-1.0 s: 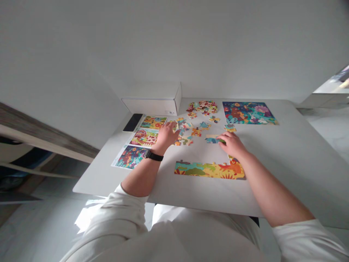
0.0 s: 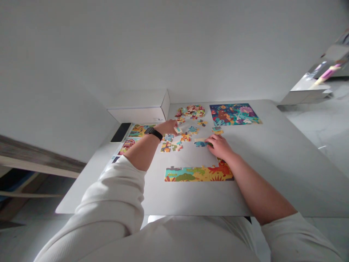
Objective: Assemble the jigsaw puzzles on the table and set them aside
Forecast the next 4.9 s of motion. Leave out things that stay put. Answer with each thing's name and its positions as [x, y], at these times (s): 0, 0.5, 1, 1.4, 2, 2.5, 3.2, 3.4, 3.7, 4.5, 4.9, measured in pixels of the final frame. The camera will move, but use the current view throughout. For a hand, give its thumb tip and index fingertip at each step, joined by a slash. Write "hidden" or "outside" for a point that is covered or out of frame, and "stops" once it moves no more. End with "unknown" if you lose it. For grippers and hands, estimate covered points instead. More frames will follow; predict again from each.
partly assembled jungle puzzle: [200, 173] [200, 173] [200, 173] [200, 173] [200, 173] [200, 173] [200, 173] [200, 173] [200, 173] [201, 172] [209, 173]
cream, blue and red edge piece: [178, 130] [189, 136] [184, 131] [181, 136] [189, 142] hidden hidden hidden [191, 143] [192, 142] [199, 141]
left hand: [175, 135]/[177, 128] [190, 138]/[189, 136] [188, 134]/[183, 134] [185, 140]/[181, 139] [189, 145]/[190, 139] [191, 147]/[193, 143] [191, 146]/[194, 144] [191, 146]/[194, 144] [191, 146]/[193, 142] [193, 173]/[197, 148] [201, 174]/[205, 148]
right hand: [208, 145]/[204, 143] [208, 145]/[204, 142] [208, 145]/[204, 142] [208, 145]/[204, 142] [208, 145]/[205, 142] [209, 145]/[205, 142] [209, 145]/[205, 142] [209, 145]/[205, 142] [208, 146]/[204, 142] [223, 171]/[215, 148] [230, 170]/[222, 148]

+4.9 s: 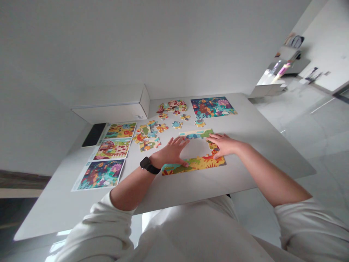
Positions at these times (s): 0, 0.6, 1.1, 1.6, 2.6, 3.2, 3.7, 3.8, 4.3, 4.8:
cream, green and teal edge piece: hidden [149, 141] [153, 143] [162, 141] [182, 136] [184, 136] [174, 133] [175, 135] [175, 138] [175, 138]
left hand: [188, 166]/[190, 141] [148, 143]/[147, 138] [154, 147]/[151, 141] [160, 145]/[160, 135] [182, 143]/[176, 135] [180, 144]/[180, 139] [171, 138]/[174, 134] [171, 139]/[174, 134] [173, 141]/[177, 138] [172, 141]/[177, 139]
right hand: [213, 158]/[205, 139] [198, 136]/[195, 130] [196, 138]/[193, 135] [193, 139]/[190, 136] [187, 140]/[188, 144] [187, 141]/[190, 145] [189, 139]/[189, 141] [191, 140]/[190, 140] [191, 144]/[188, 140] [191, 145]/[188, 140]

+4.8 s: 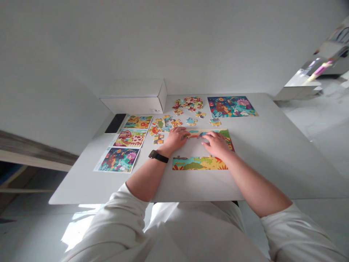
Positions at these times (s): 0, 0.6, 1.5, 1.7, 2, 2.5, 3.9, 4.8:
orange and brown edge piece: [159, 139] [159, 139] [159, 139] [159, 139] [158, 139] [172, 142] stops
left hand: [185, 137]/[190, 135] [188, 140]/[194, 136] [161, 126]/[163, 121] [154, 133]/[156, 130] [157, 138]/[155, 137] [171, 139]/[171, 135] [171, 137]/[168, 129] [166, 133]/[164, 126]

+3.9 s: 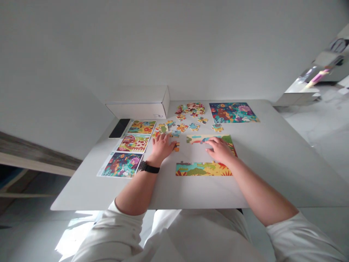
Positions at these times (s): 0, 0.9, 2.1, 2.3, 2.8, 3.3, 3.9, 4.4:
yellow and blue edge piece: hidden [171, 123] [170, 123] [170, 123] [175, 122] [192, 143] [193, 144] [185, 151]
left hand: [174, 142]/[171, 135] [169, 138]/[168, 132] [169, 127]/[166, 121] [172, 126]/[167, 121] [176, 127]/[174, 116] [191, 146]/[185, 133] [191, 146]/[188, 137] [181, 149]/[181, 148]
right hand: [208, 149]/[204, 143] [208, 149]/[204, 143] [208, 149]/[204, 144] [207, 149]/[204, 144] [207, 149]/[204, 143] [203, 140]/[202, 128] [196, 150]/[194, 143] [194, 156]/[189, 150]

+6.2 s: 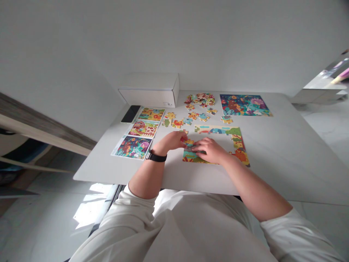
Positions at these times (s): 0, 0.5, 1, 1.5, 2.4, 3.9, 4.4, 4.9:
orange and brown edge piece: [183, 134] [183, 134] [183, 134] [182, 133] [200, 132] [194, 130] [190, 135] [189, 135]
left hand: [185, 147]/[186, 142] [185, 146]/[186, 141] [181, 135]/[183, 127] [183, 137]/[184, 128] [200, 134]/[197, 126] [193, 127]/[188, 129] [186, 132]/[185, 133] [185, 132]/[185, 133]
right hand: [197, 153]/[191, 152] [196, 154]/[191, 152] [202, 143]/[197, 139] [201, 145]/[196, 142] [202, 136]/[205, 139] [203, 138]/[202, 136] [197, 147]/[192, 142] [195, 150]/[190, 143]

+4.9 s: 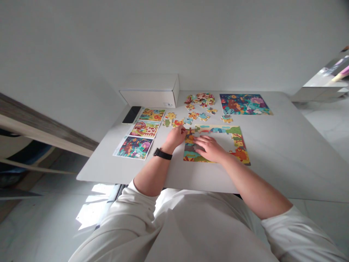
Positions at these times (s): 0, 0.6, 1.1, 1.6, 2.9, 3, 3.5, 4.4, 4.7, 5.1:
green and cream corner piece: [167, 122] [167, 122] [167, 122] [167, 122] [171, 118] [182, 118] [204, 129] [206, 127] [206, 128] [200, 123]
left hand: [186, 132]/[186, 133] [186, 133]/[185, 130] [186, 139]/[187, 135] [185, 133]/[186, 130] [172, 120]/[173, 117] [181, 119]/[179, 115] [202, 130]/[197, 126] [187, 127]/[189, 123] [185, 131]/[190, 123] [187, 121]/[188, 119]
right hand: [196, 149]/[190, 142] [195, 149]/[190, 142] [194, 152]/[190, 143] [196, 148]/[192, 141] [205, 138]/[200, 137] [205, 137]/[200, 135] [208, 130]/[208, 134] [211, 128]/[211, 132] [210, 129]/[211, 133] [205, 123]/[206, 127]

